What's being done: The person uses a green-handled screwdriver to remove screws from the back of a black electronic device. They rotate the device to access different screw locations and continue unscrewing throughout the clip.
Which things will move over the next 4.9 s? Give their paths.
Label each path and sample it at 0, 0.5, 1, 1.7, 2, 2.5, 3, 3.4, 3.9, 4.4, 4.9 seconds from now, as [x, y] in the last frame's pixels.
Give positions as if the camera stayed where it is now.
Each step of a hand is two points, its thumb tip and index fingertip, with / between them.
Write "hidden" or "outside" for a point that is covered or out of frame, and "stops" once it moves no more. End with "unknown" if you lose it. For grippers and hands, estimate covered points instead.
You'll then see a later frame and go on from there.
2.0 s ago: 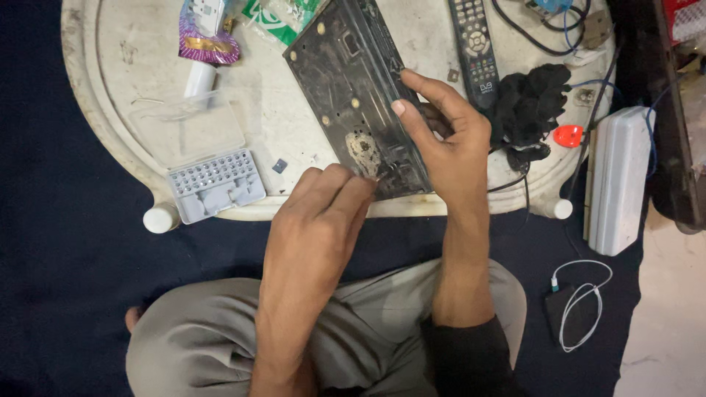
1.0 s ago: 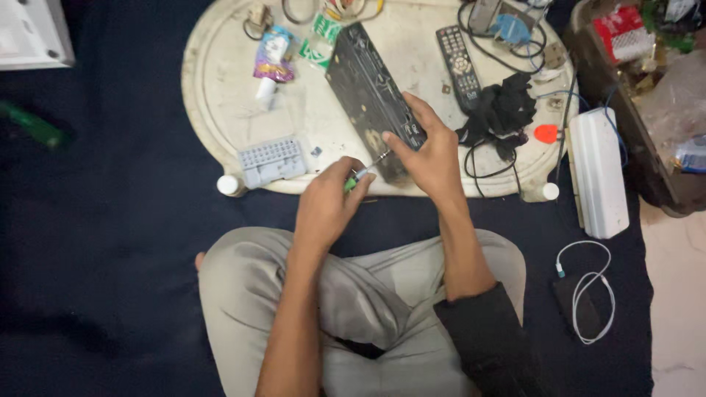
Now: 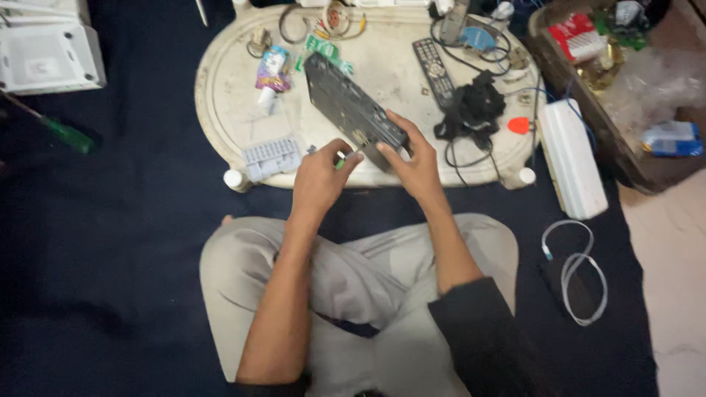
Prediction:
black set-top box: [354, 109] [339, 103] [347, 119] [365, 101] [365, 90] [357, 94] stops
green-handled precision screwdriver: [345, 158] [359, 160] [366, 166] [373, 168] [382, 146] [379, 145] [376, 147] [376, 148] [374, 146] [383, 136] [377, 145]
left hand: [362, 155]/[349, 152] [359, 164]/[360, 165] [370, 170]/[367, 157] [380, 166]/[372, 155] [388, 145]/[382, 135] [377, 146]/[383, 145] [376, 147]/[381, 147] [379, 149]/[376, 143] [378, 145]/[375, 138] [384, 145]/[380, 127] [376, 146]/[386, 154]
right hand: [380, 148]/[388, 116] [388, 136]/[389, 107] [396, 133]/[391, 113] [424, 113]/[426, 92] [430, 106]/[427, 91] [418, 110]/[416, 97] stops

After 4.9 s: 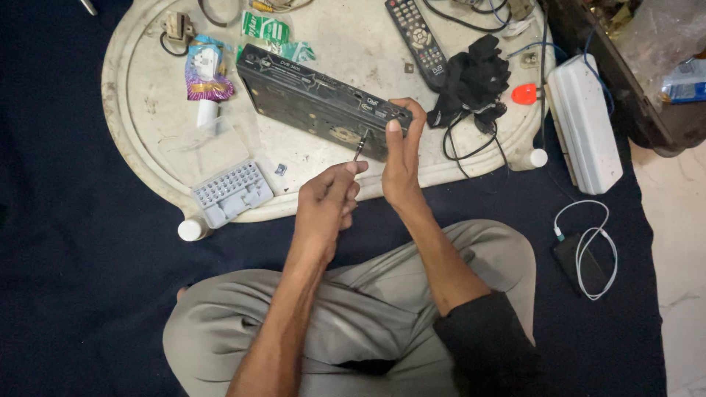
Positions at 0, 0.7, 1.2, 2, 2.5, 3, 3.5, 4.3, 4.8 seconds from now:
black set-top box: [321, 101] [324, 101] [322, 102] [314, 107] [314, 108] [311, 105] [363, 129] [348, 152] [352, 143]
green-handled precision screwdriver: [353, 163] [356, 158] [352, 173] [319, 153] [328, 153] [343, 155] [335, 165] [314, 169] [318, 170]
left hand: [351, 167]/[366, 169] [359, 173]/[345, 153] [362, 176]/[359, 165] [333, 151]/[324, 139] [342, 152]/[333, 140] [353, 157]/[345, 138] [355, 169]/[348, 139] [340, 169]/[323, 146] [352, 174]/[326, 137]
right hand: [397, 124]/[394, 104] [400, 122]/[397, 103] [397, 124]/[396, 105] [368, 151]/[380, 119] [367, 157]/[378, 126] [364, 157]/[377, 119] [383, 165]/[412, 117] [349, 180]/[366, 132] [362, 171]/[393, 113]

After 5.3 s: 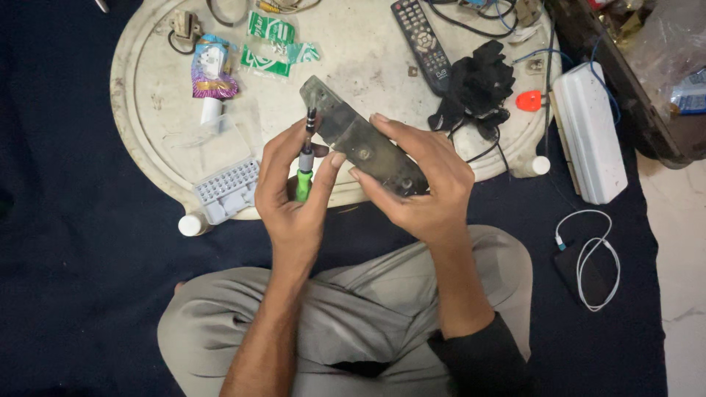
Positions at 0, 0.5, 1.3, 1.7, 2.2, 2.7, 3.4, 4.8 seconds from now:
black set-top box: [362, 140] [360, 140] [363, 133] [379, 125] [390, 124] [373, 130] [365, 127] [373, 118]
green-handled precision screwdriver: [307, 158] [309, 157] [324, 158] [357, 163] [283, 147] [247, 144] [253, 147] [272, 137]
left hand: [338, 159]/[310, 126] [332, 154]/[320, 137] [362, 157]/[333, 131] [376, 160]/[371, 121] [294, 136]/[288, 120] [265, 131]/[246, 112] [281, 127]/[260, 115] [292, 128]/[277, 104]
right hand: [359, 170]/[382, 120] [354, 174]/[372, 116] [365, 170]/[387, 110] [392, 157]/[427, 92] [437, 132]/[470, 90] [465, 123]/[497, 77] [428, 123]/[472, 83] [440, 112]/[474, 76]

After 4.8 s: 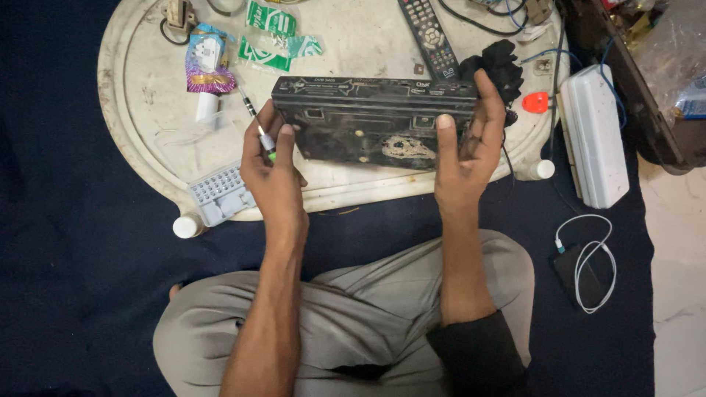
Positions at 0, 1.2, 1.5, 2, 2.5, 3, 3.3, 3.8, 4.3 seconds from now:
black set-top box: [373, 121] [356, 107] [354, 107] [352, 106] [351, 97] [325, 98] [310, 108] [296, 128] [288, 121]
green-handled precision screwdriver: [265, 139] [369, 164] [366, 163] [364, 162] [342, 155] [314, 154] [298, 156] [270, 169] [261, 167]
left hand: [287, 130]/[270, 104] [376, 170]/[371, 134] [373, 169]/[370, 139] [371, 166]/[367, 136] [353, 156]/[340, 137] [325, 145]/[317, 134] [321, 146]/[310, 140] [303, 156]/[278, 155] [287, 156]/[267, 156]
right hand: [442, 118]/[479, 81] [414, 110]/[455, 70] [413, 111]/[452, 72] [413, 110]/[452, 70] [413, 109]/[449, 74] [376, 147]/[416, 109] [348, 173]/[383, 142] [321, 206]/[322, 171] [353, 158]/[356, 126]

